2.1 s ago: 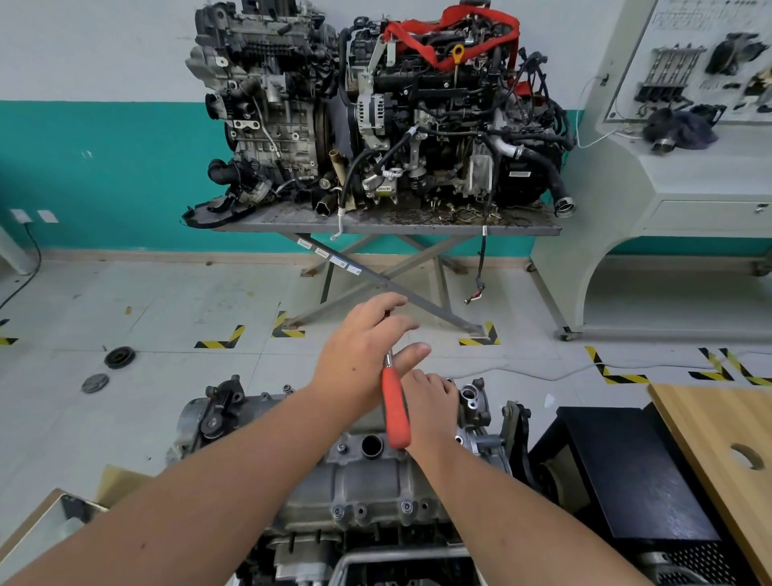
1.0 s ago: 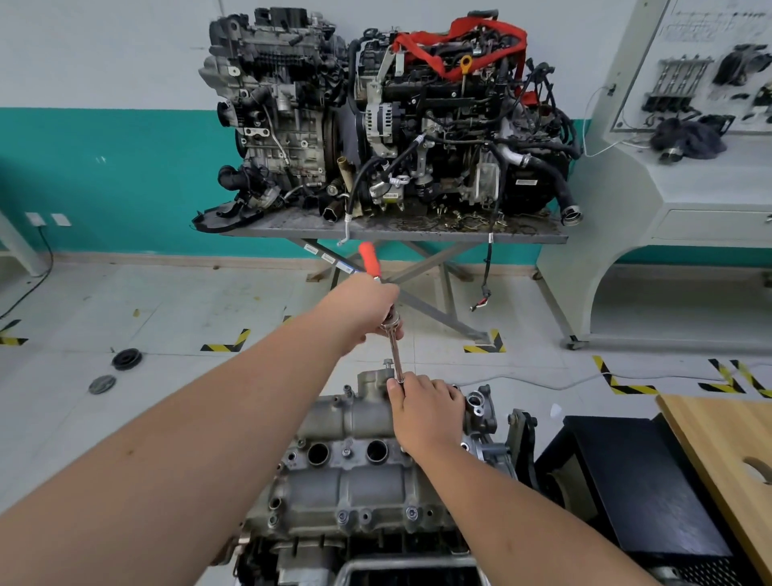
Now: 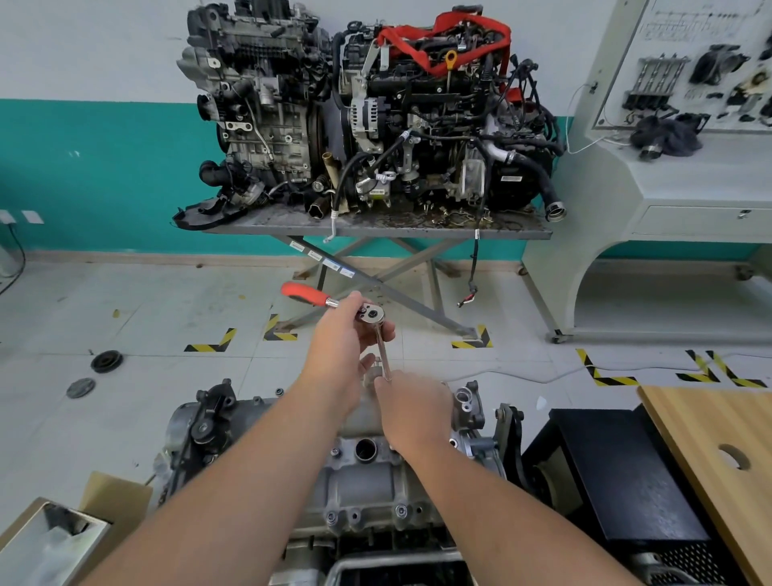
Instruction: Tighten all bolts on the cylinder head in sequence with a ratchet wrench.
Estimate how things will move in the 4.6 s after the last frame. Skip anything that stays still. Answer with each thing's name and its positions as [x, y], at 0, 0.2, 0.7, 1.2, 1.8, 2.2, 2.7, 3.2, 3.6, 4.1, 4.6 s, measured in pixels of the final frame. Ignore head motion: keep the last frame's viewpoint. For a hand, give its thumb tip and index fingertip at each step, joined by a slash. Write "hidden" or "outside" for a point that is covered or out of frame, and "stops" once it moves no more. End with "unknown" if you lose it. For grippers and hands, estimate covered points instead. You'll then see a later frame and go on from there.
red-handled ratchet wrench with extension: [341, 304] [355, 288] [434, 352] [364, 367] [344, 293] [432, 300] [382, 372] [337, 304] [368, 287] [373, 283] [383, 281]
left hand: [361, 299]/[376, 313] [373, 305]/[384, 316] [424, 337]/[400, 335] [388, 329]/[393, 297] [368, 306]/[383, 316] [403, 299]/[399, 310] [407, 333]/[412, 315] [361, 295]/[375, 315] [385, 283]/[391, 313] [382, 270]/[390, 308] [403, 276]/[401, 306]
right hand: [383, 376]/[389, 389] [383, 376]/[389, 388] [388, 379]/[392, 396] [388, 382]/[390, 387] [382, 375]/[387, 389] [384, 378]/[390, 391] [390, 389]/[390, 387] [383, 376]/[389, 388] [384, 373]/[393, 375] [386, 373]/[396, 371] [382, 378]/[388, 393]

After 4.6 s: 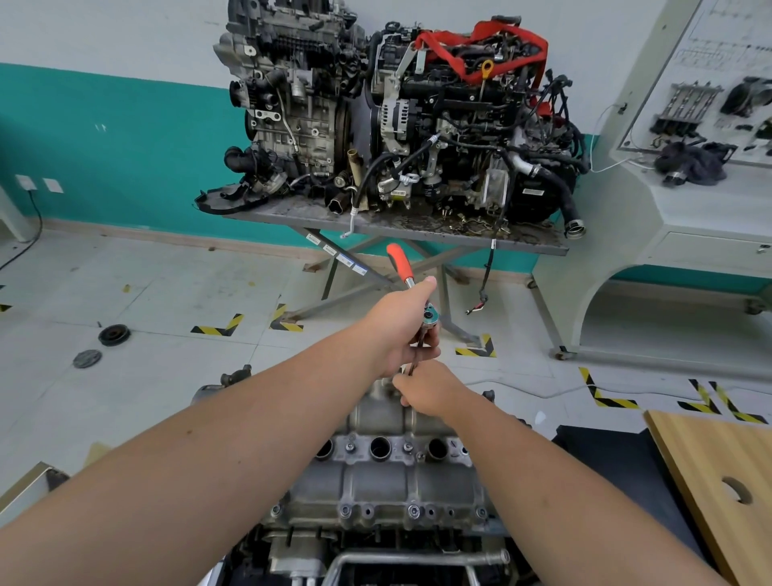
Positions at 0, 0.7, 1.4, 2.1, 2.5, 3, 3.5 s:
red-handled ratchet wrench with extension: [413, 284] [406, 283] [420, 251] [394, 253] [345, 268] [349, 275] [347, 278]
left hand: [436, 282]/[432, 311] [416, 275]/[427, 310] [443, 244]/[437, 280] [406, 246]/[402, 281] [360, 264]/[365, 294] [370, 275]/[371, 293] [353, 289]/[360, 286]
right hand: [401, 379]/[405, 394] [401, 376]/[412, 390] [406, 349]/[416, 359] [378, 362]/[385, 374] [353, 364]/[359, 383] stops

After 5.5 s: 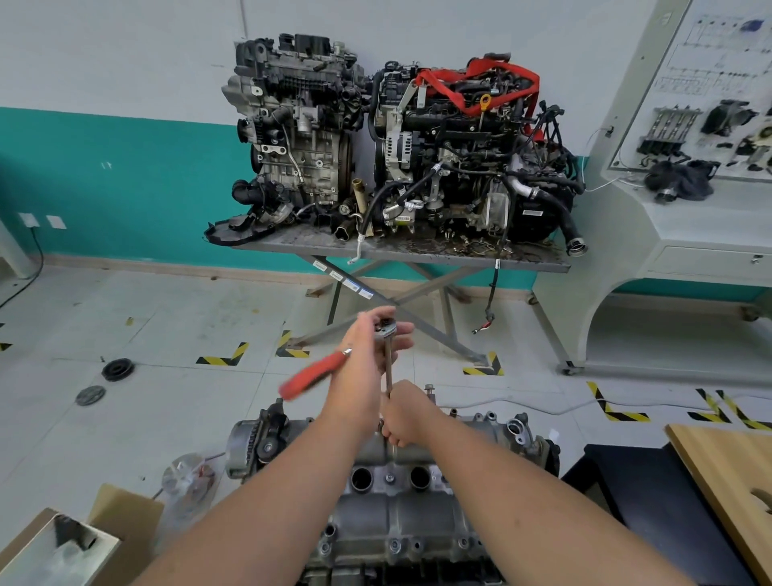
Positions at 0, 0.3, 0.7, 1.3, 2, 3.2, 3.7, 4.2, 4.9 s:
red-handled ratchet wrench with extension: [344, 354] [371, 317] [438, 343] [371, 334] [430, 352] [435, 323] [405, 360] [393, 309] [370, 365]
left hand: [368, 313]/[398, 317] [393, 325]/[398, 332] [431, 336]/[412, 333] [397, 310]/[424, 317] [437, 351]/[405, 344] [438, 327]/[405, 332] [399, 342]/[411, 328] [395, 408]/[377, 422] [397, 413]/[386, 413]
right hand: [383, 398]/[386, 416] [381, 398]/[385, 421] [377, 406]/[383, 426] [395, 421]/[391, 432] [401, 411]/[379, 412] [438, 336]/[428, 329] [399, 346]/[366, 327] [372, 325]/[370, 333] [392, 345]/[375, 333]

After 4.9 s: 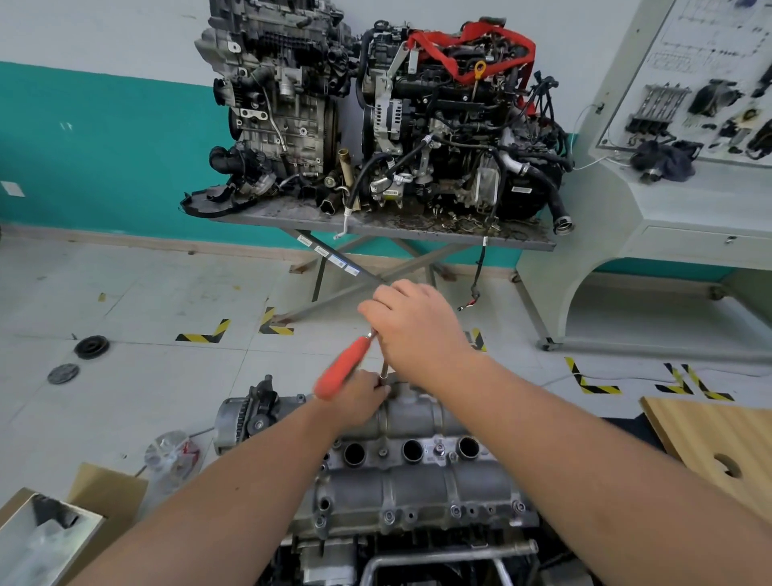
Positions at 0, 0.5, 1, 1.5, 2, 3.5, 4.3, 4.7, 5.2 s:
red-handled ratchet wrench with extension: [365, 341] [411, 290] [400, 351] [384, 280] [376, 365] [341, 305] [416, 323] [342, 336] [388, 286]
right hand: [388, 321]/[370, 308] [380, 303]/[374, 301] [380, 312]/[371, 287] [380, 303]/[376, 307] [366, 319]/[354, 297] [358, 309]/[376, 301] [376, 301]/[370, 280] [360, 322]/[355, 300] [371, 305]/[367, 308]

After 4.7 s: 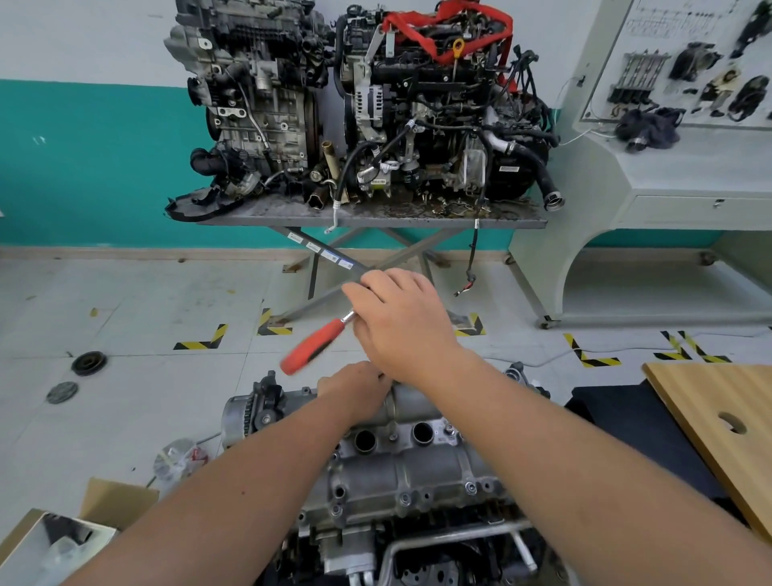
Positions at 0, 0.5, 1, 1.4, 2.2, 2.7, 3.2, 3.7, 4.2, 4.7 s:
red-handled ratchet wrench with extension: [343, 321] [385, 267] [390, 350] [344, 283] [399, 341] [361, 270] [423, 299] [337, 298] [428, 282] [388, 331]
left hand: [380, 370]/[381, 377] [387, 371]/[380, 384] [384, 382]/[383, 383] [386, 370]/[379, 383] [386, 379]/[377, 385] [386, 371]/[379, 383] [384, 372]/[376, 387] [384, 371]/[377, 386] [393, 374]/[380, 390] [390, 384]/[382, 381]
right hand: [360, 306]/[353, 285] [369, 288]/[366, 292] [364, 305]/[356, 283] [357, 281]/[374, 275] [380, 301]/[373, 271] [370, 276]/[379, 290] [390, 270]/[372, 261] [351, 296]/[360, 288] [396, 274]/[375, 287] [364, 294]/[356, 269]

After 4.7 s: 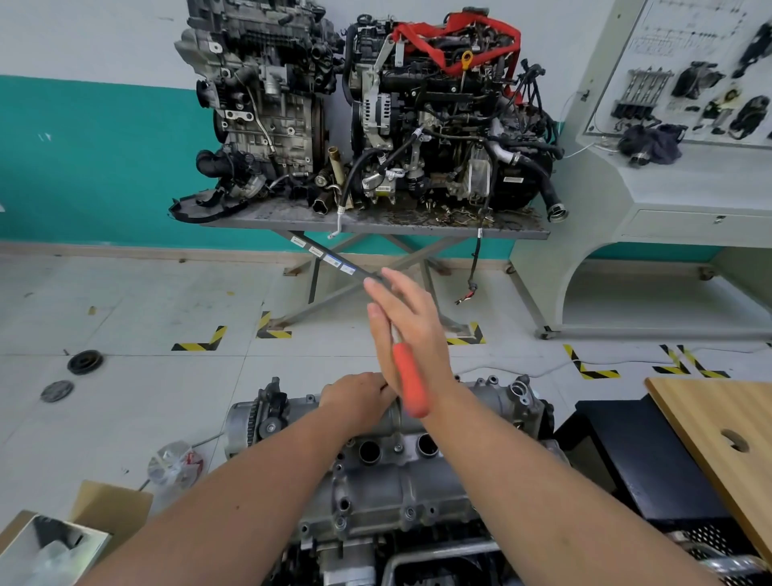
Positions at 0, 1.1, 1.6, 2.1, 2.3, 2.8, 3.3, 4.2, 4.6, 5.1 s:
red-handled ratchet wrench with extension: [398, 342] [432, 298] [365, 363] [390, 280] [420, 286] [402, 360] [368, 286] [415, 336] [364, 328] [351, 322]
left hand: [394, 394]/[386, 390] [396, 383]/[382, 390] [386, 386]/[385, 380] [397, 394]/[380, 392] [400, 400]/[381, 395] [398, 409]/[385, 401] [390, 407]/[386, 394] stops
right hand: [375, 304]/[367, 278] [394, 284]/[388, 286] [379, 322]/[358, 307] [393, 294]/[391, 307] [388, 300]/[382, 302] [385, 315]/[376, 295] [378, 287]/[389, 298] [396, 305]/[397, 275] [368, 320]/[379, 278] [360, 312]/[380, 307]

